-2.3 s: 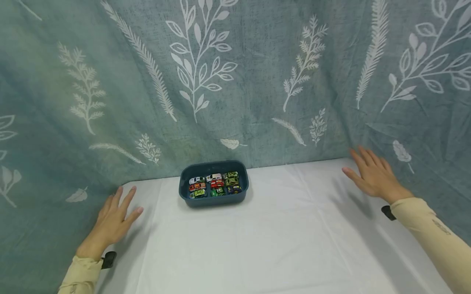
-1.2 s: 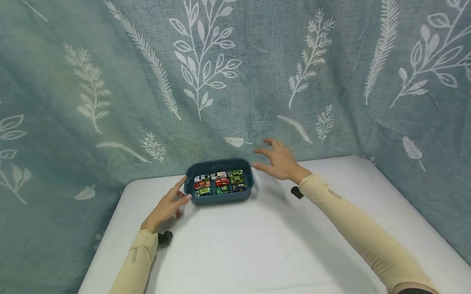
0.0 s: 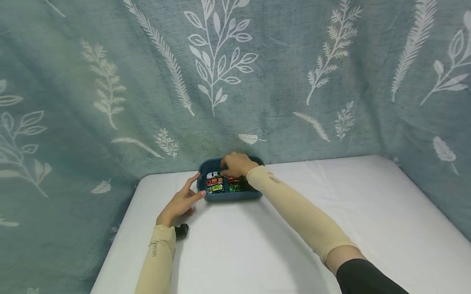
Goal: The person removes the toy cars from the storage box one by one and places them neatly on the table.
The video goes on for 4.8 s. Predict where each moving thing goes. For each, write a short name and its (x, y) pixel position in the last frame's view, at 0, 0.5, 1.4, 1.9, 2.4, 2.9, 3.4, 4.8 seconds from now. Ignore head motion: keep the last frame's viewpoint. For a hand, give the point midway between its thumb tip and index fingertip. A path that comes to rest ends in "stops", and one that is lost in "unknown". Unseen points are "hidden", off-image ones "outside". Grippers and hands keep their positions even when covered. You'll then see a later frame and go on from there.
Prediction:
white and dark green toy car: (214, 175) (214, 174) (214, 174) (215, 165) (241, 151) (271, 150) (285, 165) (284, 170)
right hand: (227, 171) (222, 172) (223, 175) (226, 167) (251, 152) (280, 151) (291, 165) (291, 169)

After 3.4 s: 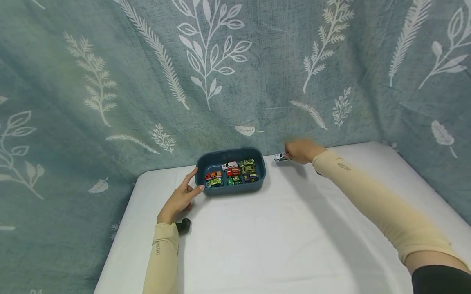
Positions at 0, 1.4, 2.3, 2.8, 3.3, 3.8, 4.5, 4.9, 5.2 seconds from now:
right hand: (289, 156) (289, 160) (275, 142) (236, 152) (224, 167) (222, 172) stops

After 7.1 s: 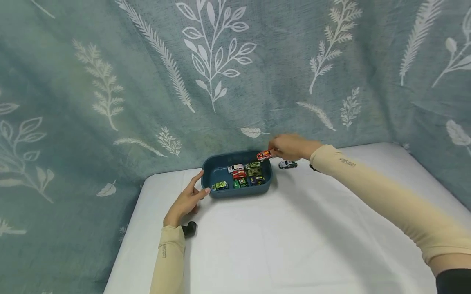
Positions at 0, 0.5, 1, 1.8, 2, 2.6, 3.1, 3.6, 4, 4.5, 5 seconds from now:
orange toy car: (265, 155) (288, 163) (290, 172) stops
right hand: (274, 154) (295, 160) (298, 170) (299, 173) (299, 173) (292, 166) (256, 161) (233, 177) (230, 184) stops

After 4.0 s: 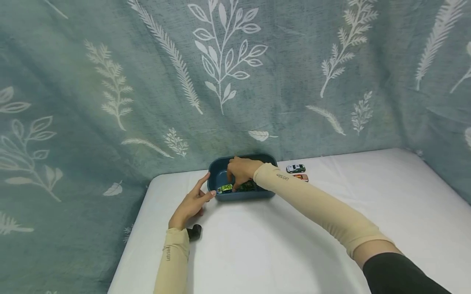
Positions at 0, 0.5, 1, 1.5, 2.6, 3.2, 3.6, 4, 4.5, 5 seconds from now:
lime green and blue toy car: (225, 188) (225, 189) (225, 189) (225, 187) (273, 171) (299, 181) (302, 188) (301, 188) (302, 189) (297, 191)
right hand: (237, 187) (235, 188) (233, 188) (234, 188) (279, 172) (305, 183) (307, 187) (307, 189) (307, 190) (302, 167)

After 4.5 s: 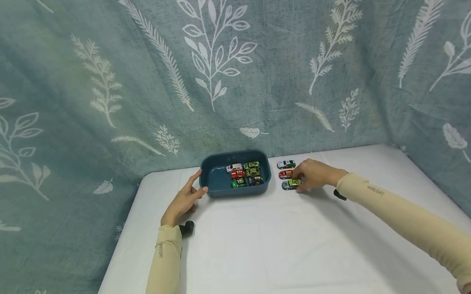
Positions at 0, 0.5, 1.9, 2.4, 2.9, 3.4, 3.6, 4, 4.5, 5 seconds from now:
white and pink toy car: (234, 167) (234, 167) (234, 167) (233, 169) (233, 169) (233, 169) (233, 168) (232, 168) (227, 162) (240, 159)
right hand: (297, 185) (292, 163) (241, 163) (242, 165) (241, 167) (241, 167) (241, 167) (241, 167) (236, 160) (248, 157)

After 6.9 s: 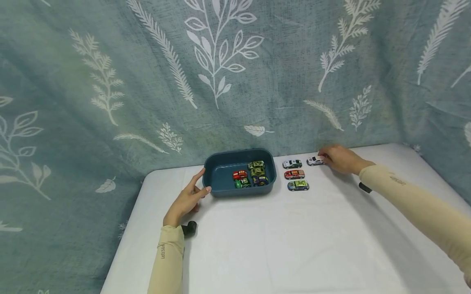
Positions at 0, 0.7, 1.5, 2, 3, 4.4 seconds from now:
right hand: (322, 157) (320, 157) (256, 165) (248, 167) (245, 170) (244, 174)

